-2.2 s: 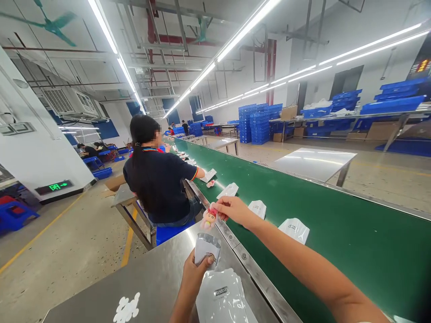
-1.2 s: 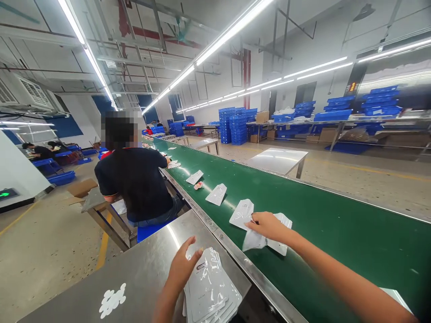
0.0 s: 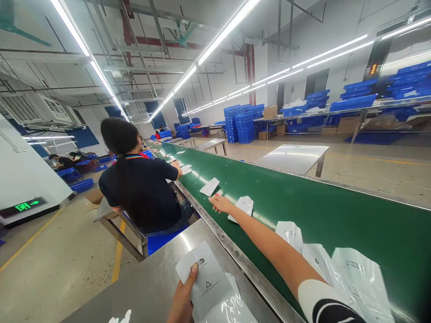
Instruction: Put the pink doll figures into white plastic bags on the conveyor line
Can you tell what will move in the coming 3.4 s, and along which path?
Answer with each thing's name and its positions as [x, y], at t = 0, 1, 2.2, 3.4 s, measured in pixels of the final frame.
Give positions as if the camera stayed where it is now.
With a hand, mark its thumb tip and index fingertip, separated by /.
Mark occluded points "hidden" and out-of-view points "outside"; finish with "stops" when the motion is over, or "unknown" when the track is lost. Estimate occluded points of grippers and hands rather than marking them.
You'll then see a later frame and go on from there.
white plastic bag: [201, 276] [213, 275] [285, 244] [285, 244]
left hand: [197, 265]/[197, 264] [222, 275]/[219, 265] outside [202, 317]/[189, 295]
right hand: [208, 206]/[211, 210] [210, 260]/[213, 258] [223, 244]/[220, 246] [215, 261]/[215, 258]

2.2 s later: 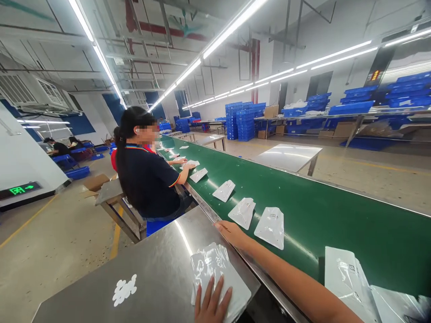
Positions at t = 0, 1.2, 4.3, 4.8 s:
stack of white plastic bags: [219, 278] [219, 278] [194, 276] [196, 283]
left hand: [229, 312]/[232, 290] [197, 281]/[186, 266] [168, 269]/[174, 258] [171, 272]/[175, 265]
right hand: [218, 225]/[214, 228] [210, 240]/[210, 238] [207, 273]/[206, 264] [208, 280]/[204, 268]

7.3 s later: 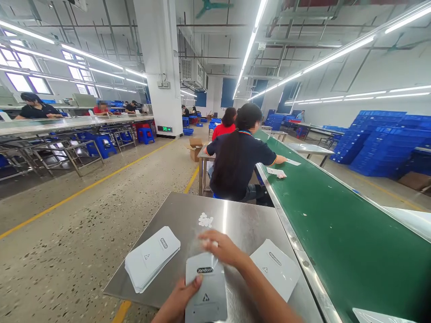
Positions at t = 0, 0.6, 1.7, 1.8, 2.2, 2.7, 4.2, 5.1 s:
white plastic bag: [205, 287] [187, 273] [186, 273] [186, 275] [227, 291] [234, 298] [275, 270] [275, 270]
white plastic bag: [153, 257] [153, 257] [153, 257] [153, 257] [153, 257] [153, 257] outside [188, 291]
left hand: [201, 276]/[205, 277] [180, 267]/[178, 257] [185, 267]/[184, 258] [187, 269]/[186, 263] [229, 299]/[224, 287] [239, 309]/[236, 291] outside/[187, 303] [194, 292]/[192, 297]
right hand: [203, 242]/[199, 238] [221, 241]/[216, 228] outside/[219, 309] outside/[219, 315] [252, 288]/[249, 288] [251, 309]/[244, 294] [193, 312]/[193, 315] outside/[223, 322]

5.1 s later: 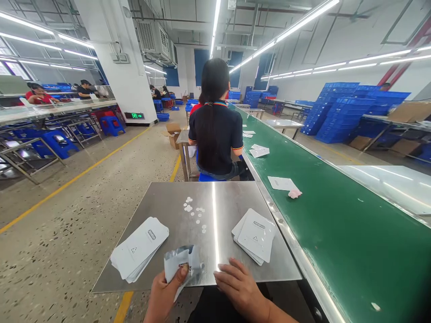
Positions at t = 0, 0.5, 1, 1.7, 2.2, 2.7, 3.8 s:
pink doll figure: [294, 194] [294, 194] [294, 194] [294, 194] [294, 194] [350, 252] [358, 293]
white plastic bag: [182, 267] [230, 266] [250, 260] [256, 230] [259, 230] stops
white plastic bag: [282, 184] [282, 184] [282, 184] [313, 204] [312, 229] hidden [314, 281]
left hand: [187, 267]/[187, 271] [234, 277]/[232, 264] [253, 270]/[249, 264] [250, 213]/[244, 200] [308, 233]/[303, 214] unknown
right hand: [223, 284]/[215, 282] [244, 263]/[241, 263] [273, 261]/[265, 256] [286, 209]/[290, 207] [314, 220]/[306, 221] [360, 241]/[354, 247] [362, 304]/[351, 298]

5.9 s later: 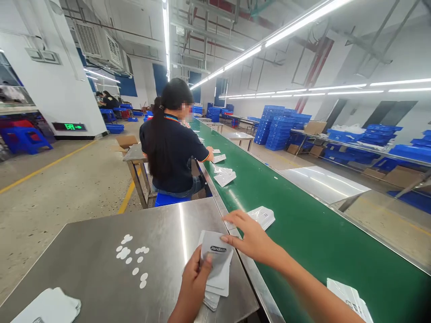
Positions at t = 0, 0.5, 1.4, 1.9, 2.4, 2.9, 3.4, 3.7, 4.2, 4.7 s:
white plastic bag: [215, 254] [202, 267] [202, 267] [202, 267] [202, 267] [202, 267] [202, 267] [202, 267] [202, 267] hidden
white plastic bag: [46, 308] outside outside outside outside outside outside outside outside [208, 261]
left hand: [213, 254]/[214, 242] outside/[44, 316] outside outside outside outside outside outside outside [179, 309]/[179, 281]
right hand: [224, 239]/[222, 226] [219, 232]/[218, 224] outside outside/[124, 308] outside outside [139, 302]/[144, 300] outside outside [237, 220]/[239, 215]

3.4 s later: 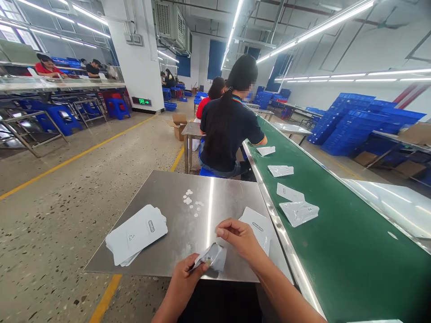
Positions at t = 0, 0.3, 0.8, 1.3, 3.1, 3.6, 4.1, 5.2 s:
white plastic bag: [210, 257] [218, 267] [232, 273] [258, 230] [258, 230] [258, 230] [258, 230] hidden
white plastic bag: [137, 233] [137, 233] [137, 233] [137, 233] hidden [227, 282] [226, 267] [261, 236]
left hand: [208, 262]/[207, 266] [223, 273]/[220, 267] [236, 272]/[237, 271] [237, 250]/[232, 234] unknown
right hand: [218, 231]/[217, 232] [224, 253]/[224, 254] [250, 271]/[242, 264] [284, 210]/[286, 206] [227, 282]/[218, 277] [243, 260]/[235, 261] [256, 253]/[250, 251] [269, 228]/[268, 228]

